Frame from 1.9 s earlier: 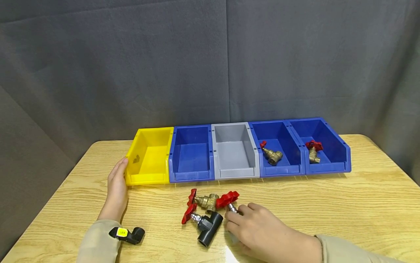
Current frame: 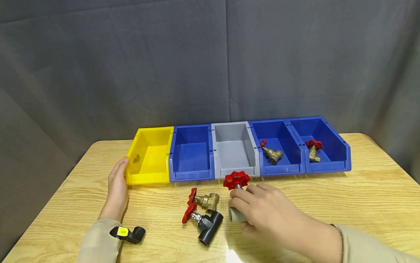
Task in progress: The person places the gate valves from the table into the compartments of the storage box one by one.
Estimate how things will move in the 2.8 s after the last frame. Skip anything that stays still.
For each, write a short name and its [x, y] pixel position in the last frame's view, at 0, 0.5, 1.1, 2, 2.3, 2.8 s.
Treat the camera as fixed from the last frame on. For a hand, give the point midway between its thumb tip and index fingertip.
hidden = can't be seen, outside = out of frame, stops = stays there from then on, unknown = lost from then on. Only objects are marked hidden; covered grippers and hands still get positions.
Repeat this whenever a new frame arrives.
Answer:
gray plastic gate valve with red handwheel: [240, 196] [243, 180] [245, 162] [242, 149] [241, 144] hidden
right hand: [239, 206] [238, 188] [239, 171] [239, 158] [238, 153] unknown

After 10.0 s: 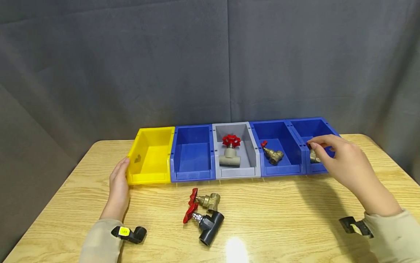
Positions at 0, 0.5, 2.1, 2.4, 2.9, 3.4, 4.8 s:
left hand: [134, 155] [134, 155] [134, 155] [133, 155] [132, 154] [123, 147] [190, 166]
right hand: [306, 143] [324, 141] [336, 148] [338, 148] [337, 145] stops

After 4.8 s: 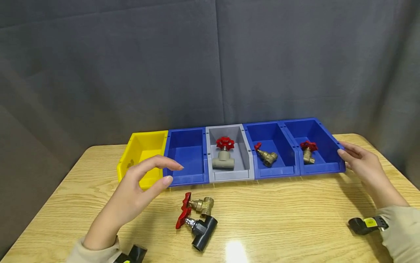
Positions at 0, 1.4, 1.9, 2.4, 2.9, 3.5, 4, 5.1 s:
left hand: [180, 171] [215, 214] [211, 219] [212, 225] [207, 230] [203, 229] [206, 232] [215, 232]

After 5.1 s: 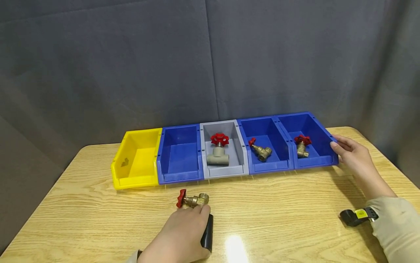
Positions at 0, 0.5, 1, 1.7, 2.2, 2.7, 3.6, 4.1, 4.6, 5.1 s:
black plastic gate valve with red handwheel: [197, 231] [199, 226] [199, 221] [201, 208] [201, 200] [197, 191] [190, 174] [183, 166] [180, 158] [179, 154]
left hand: [210, 228] [213, 223] [212, 217] [217, 205] [216, 197] [212, 187] [204, 172] [197, 165] [193, 158] [192, 153]

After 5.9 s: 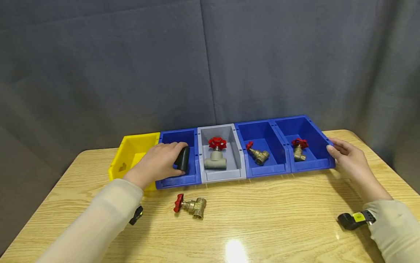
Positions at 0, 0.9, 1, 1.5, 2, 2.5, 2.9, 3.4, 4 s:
black plastic gate valve with red handwheel: [176, 158] [178, 160] [179, 161] [180, 163] [180, 164] stops
left hand: [188, 157] [190, 159] [190, 159] [190, 161] [189, 163] [190, 165] [191, 165] [185, 165] [187, 181]

